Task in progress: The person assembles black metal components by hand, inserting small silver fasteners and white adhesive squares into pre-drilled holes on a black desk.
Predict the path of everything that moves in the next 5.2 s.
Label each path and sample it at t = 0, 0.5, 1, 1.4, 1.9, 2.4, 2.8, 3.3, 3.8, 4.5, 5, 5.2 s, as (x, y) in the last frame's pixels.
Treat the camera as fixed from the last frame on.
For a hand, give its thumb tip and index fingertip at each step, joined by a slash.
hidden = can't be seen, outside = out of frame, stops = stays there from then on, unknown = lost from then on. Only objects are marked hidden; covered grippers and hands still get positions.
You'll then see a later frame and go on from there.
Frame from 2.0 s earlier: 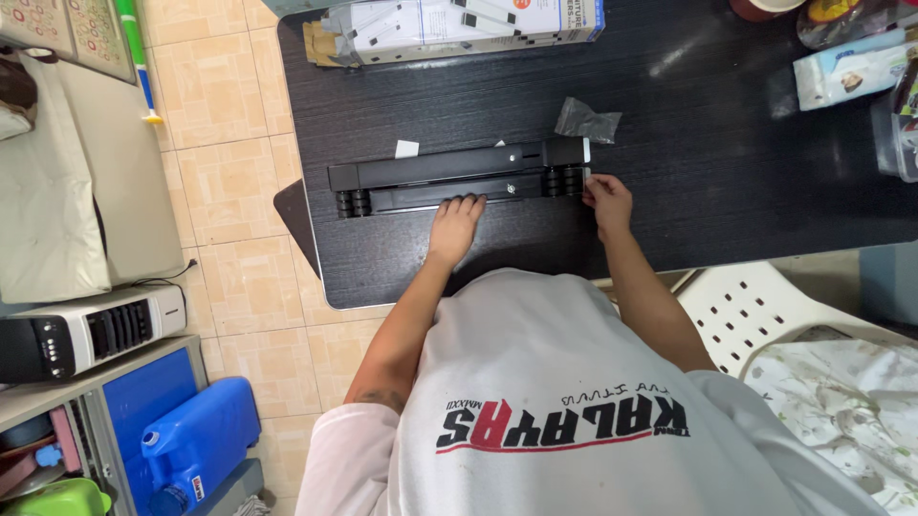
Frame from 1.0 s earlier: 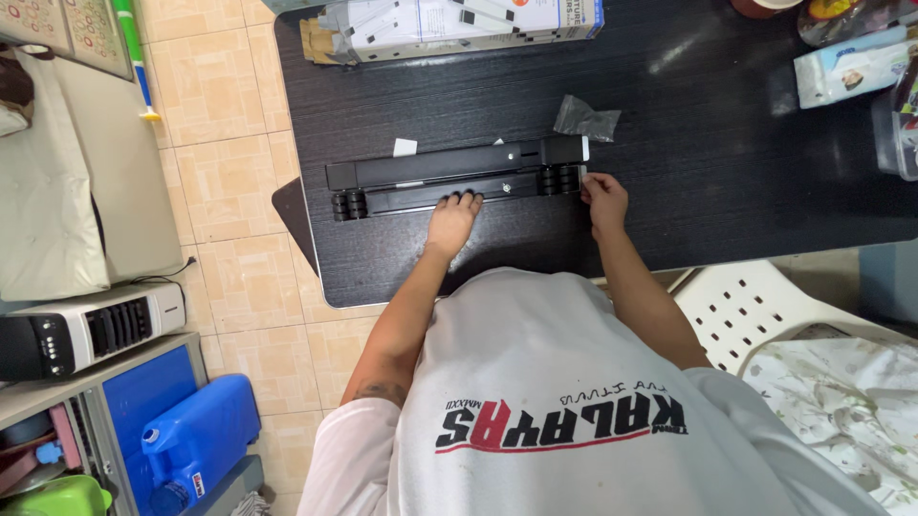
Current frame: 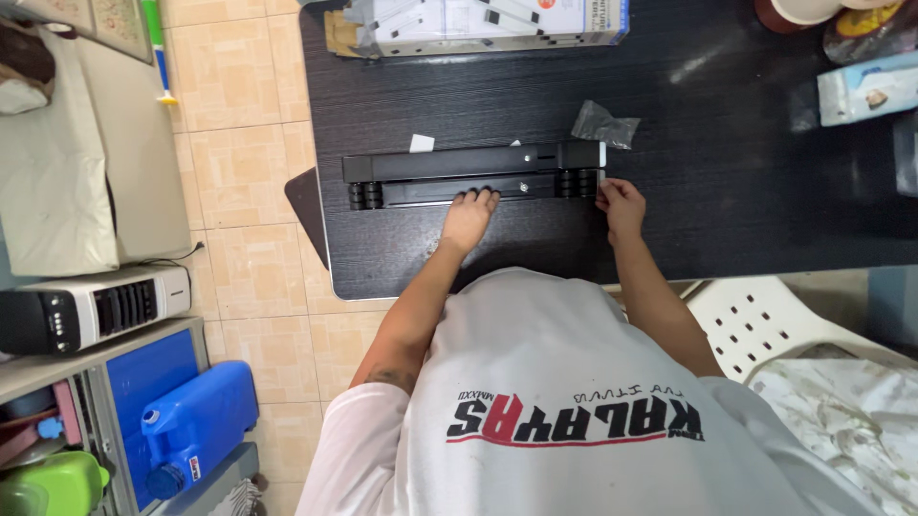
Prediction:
left hand: (483, 210)/(493, 193) (482, 211)/(493, 194) (450, 205)/(448, 132) (445, 208)/(439, 144) (446, 209)/(440, 142) (447, 209)/(440, 142) (449, 208)/(442, 142) (450, 209)/(442, 141) (450, 212)/(443, 144) (453, 211)/(451, 145) (508, 234)/(506, 227) (521, 216)/(529, 215)
right hand: (605, 182)/(602, 180) (605, 183)/(601, 182) (554, 207)/(549, 132) (556, 202)/(547, 139) (543, 194)/(549, 188) (522, 198)/(530, 189) (525, 204)/(522, 184) (529, 202)/(524, 184) (532, 202)/(537, 192) (548, 198)/(545, 192) stops

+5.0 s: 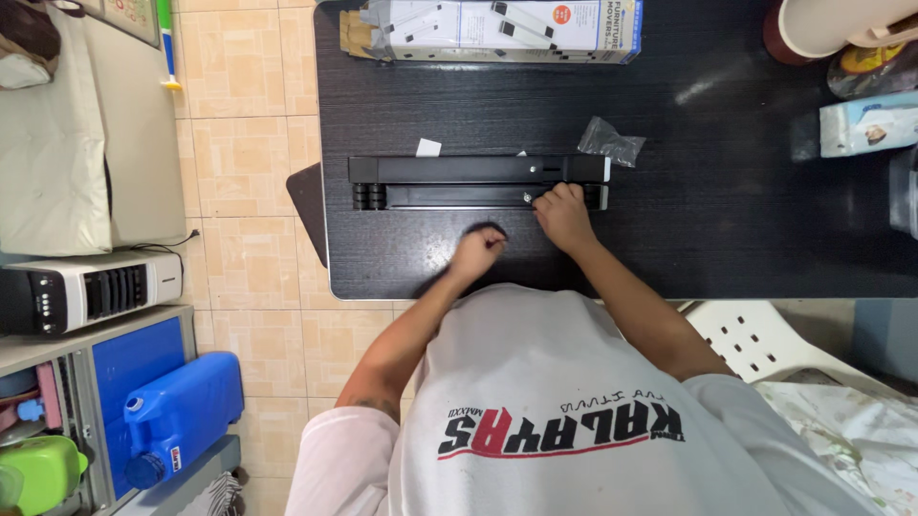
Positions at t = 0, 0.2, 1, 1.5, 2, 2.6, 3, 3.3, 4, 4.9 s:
left hand: (502, 245)/(501, 237) (516, 227)/(523, 226) (519, 223)/(531, 225) stops

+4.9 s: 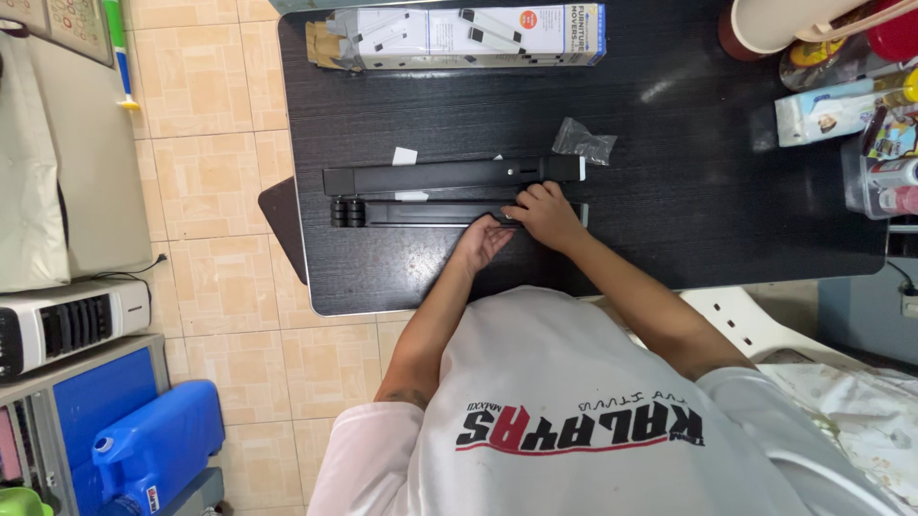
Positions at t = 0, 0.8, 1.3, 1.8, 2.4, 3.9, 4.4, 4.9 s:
black wheeled furniture mover bar: (459, 214) (457, 213) (458, 212) (456, 212) (458, 223) (472, 248) (484, 232) (487, 216)
left hand: (496, 220)/(507, 220) (496, 218)/(504, 219) (495, 216)/(503, 219) (496, 215)/(502, 216) (497, 224)/(504, 220) (499, 263)/(505, 229) (351, 227)/(347, 228) (353, 218)/(350, 215)
right hand: (518, 217)/(507, 212) (505, 222)/(512, 219) (511, 216)/(516, 215) (507, 219)/(513, 219) (504, 220)/(522, 219) (570, 263)/(565, 230) (605, 234)/(606, 231) (607, 222)/(611, 216)

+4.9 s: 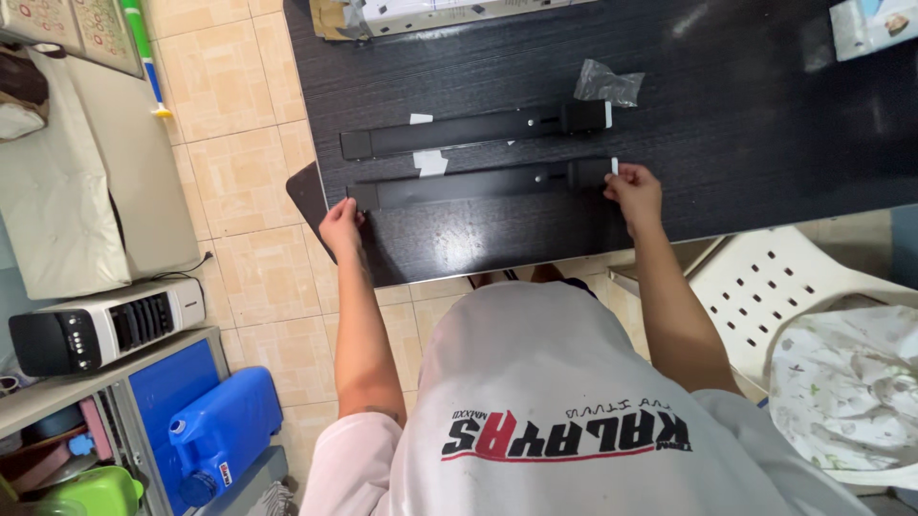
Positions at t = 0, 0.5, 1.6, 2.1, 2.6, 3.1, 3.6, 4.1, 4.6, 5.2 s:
black wheeled furniture mover bar: (482, 183) (475, 162) (461, 161) (462, 162) (464, 162) (459, 163) (458, 167) (459, 167) (461, 168) (470, 164)
black wheeled furniture mover bar: (475, 130) (475, 130) (475, 130) (456, 133) (456, 133) (456, 133) (456, 133) (456, 138) (458, 139) (463, 134)
left hand: (350, 199)/(349, 197) (345, 180)/(343, 177) (333, 180)/(320, 161) (334, 181)/(321, 150) (383, 159)/(340, 127) (525, 170)/(501, 120) (524, 174)/(500, 124) (525, 176)/(501, 127) (526, 176)/(502, 127) (450, 186)/(402, 163)
right hand: (609, 177)/(614, 170) (601, 152)/(607, 144) (586, 142)/(588, 117) (585, 141)/(585, 120) (616, 134)/(616, 126) (582, 146)/(592, 141) (587, 133)/(594, 138) (581, 121)/(588, 120) (583, 122)/(589, 125) (588, 118)/(597, 119)

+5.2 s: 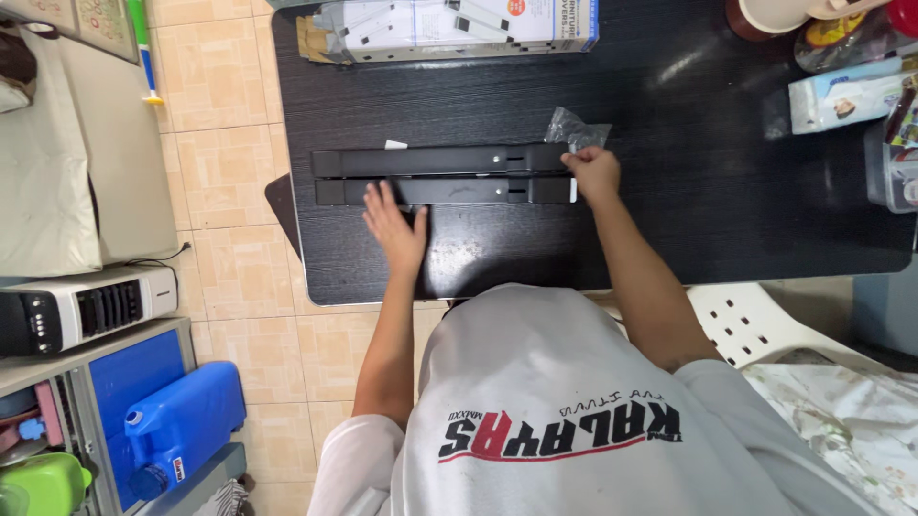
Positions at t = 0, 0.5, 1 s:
left hand: (425, 208)/(380, 182) (406, 223)/(363, 199) (460, 228)/(462, 191)
right hand: (564, 157)/(573, 159) (563, 153)/(576, 156) (575, 180)/(578, 188)

